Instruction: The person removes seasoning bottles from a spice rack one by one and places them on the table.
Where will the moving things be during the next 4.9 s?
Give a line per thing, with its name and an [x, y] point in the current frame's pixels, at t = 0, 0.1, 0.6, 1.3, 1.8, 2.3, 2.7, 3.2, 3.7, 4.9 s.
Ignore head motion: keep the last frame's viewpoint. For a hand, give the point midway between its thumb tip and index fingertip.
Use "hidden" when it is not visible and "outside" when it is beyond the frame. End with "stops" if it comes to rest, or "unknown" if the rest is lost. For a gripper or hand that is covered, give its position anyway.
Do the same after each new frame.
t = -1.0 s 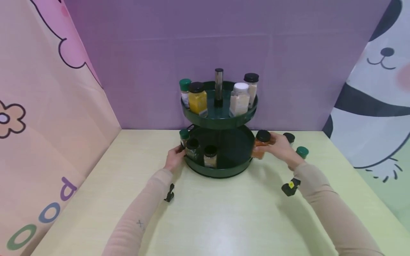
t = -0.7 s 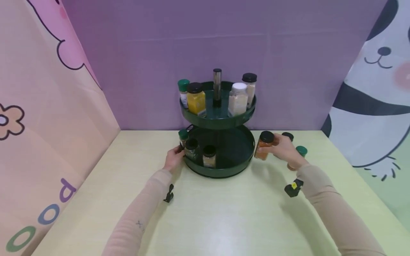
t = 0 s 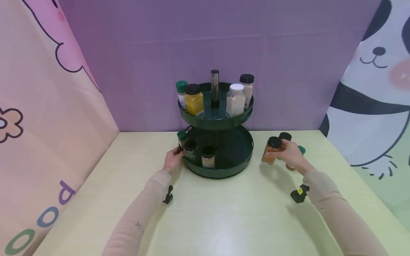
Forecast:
black-capped jar of orange spice: [272, 151] [273, 151] [277, 156] [278, 159] stops
left hand: [184, 149] [184, 149] [184, 149] [184, 149] [184, 149] [184, 149] [183, 149] [183, 149] [175, 150] [173, 158]
right hand: [270, 148] [271, 149] [275, 153] [276, 157] [277, 158] [277, 158] [277, 158] [282, 149] [268, 133] [251, 148]

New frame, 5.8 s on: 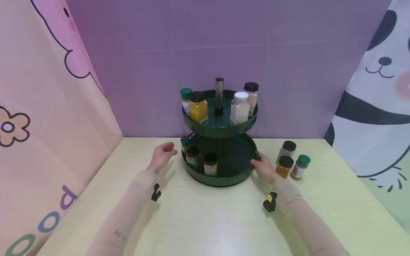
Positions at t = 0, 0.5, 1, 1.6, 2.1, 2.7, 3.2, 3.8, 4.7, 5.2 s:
small green-capped seasoning bottle: [186, 146] [186, 146] [186, 145] [185, 145] [186, 142] [184, 138] [178, 136] [170, 139] [159, 146] [155, 149]
left hand: [175, 146] [183, 143] [188, 145] [188, 144] [189, 140] [188, 135] [181, 132] [172, 133] [161, 140] [157, 144]

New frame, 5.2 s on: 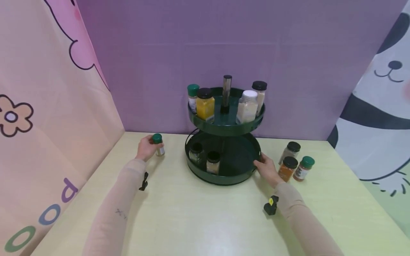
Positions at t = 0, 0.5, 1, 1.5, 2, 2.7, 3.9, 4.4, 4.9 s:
left hand: [161, 140] [158, 143] [156, 144] [156, 145] [156, 145] [156, 137] [190, 146] [198, 151] [200, 152]

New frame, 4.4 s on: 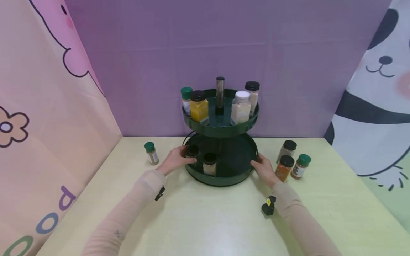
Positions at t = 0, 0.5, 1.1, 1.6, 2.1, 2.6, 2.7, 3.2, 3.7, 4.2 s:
black-capped jar of green herbs: [192, 155] [193, 156] [193, 156] [194, 154] [193, 152] [191, 148] [190, 148] [186, 146] [180, 147] [174, 148]
left hand: [194, 153] [197, 154] [197, 154] [199, 152] [197, 149] [195, 145] [194, 144] [190, 142] [184, 142] [178, 143]

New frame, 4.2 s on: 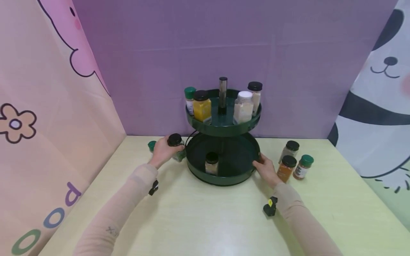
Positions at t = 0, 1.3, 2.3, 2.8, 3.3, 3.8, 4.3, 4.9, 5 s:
black-capped jar of green herbs: [177, 147] [169, 154] [167, 158] stops
left hand: [181, 142] [171, 150] [169, 154] [169, 155] [168, 154] [167, 155] [170, 148] [175, 142] [176, 141]

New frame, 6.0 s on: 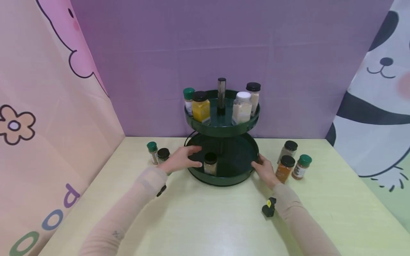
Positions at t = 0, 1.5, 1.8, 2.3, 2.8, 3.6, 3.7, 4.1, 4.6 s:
black-capped jar of tan spice: [210, 164] [210, 164] [210, 164] [209, 163] [209, 162] [206, 157] [204, 156] [202, 154] [197, 154]
left hand: [203, 155] [214, 164] [214, 164] [213, 165] [212, 163] [210, 156] [209, 155] [206, 152] [201, 150]

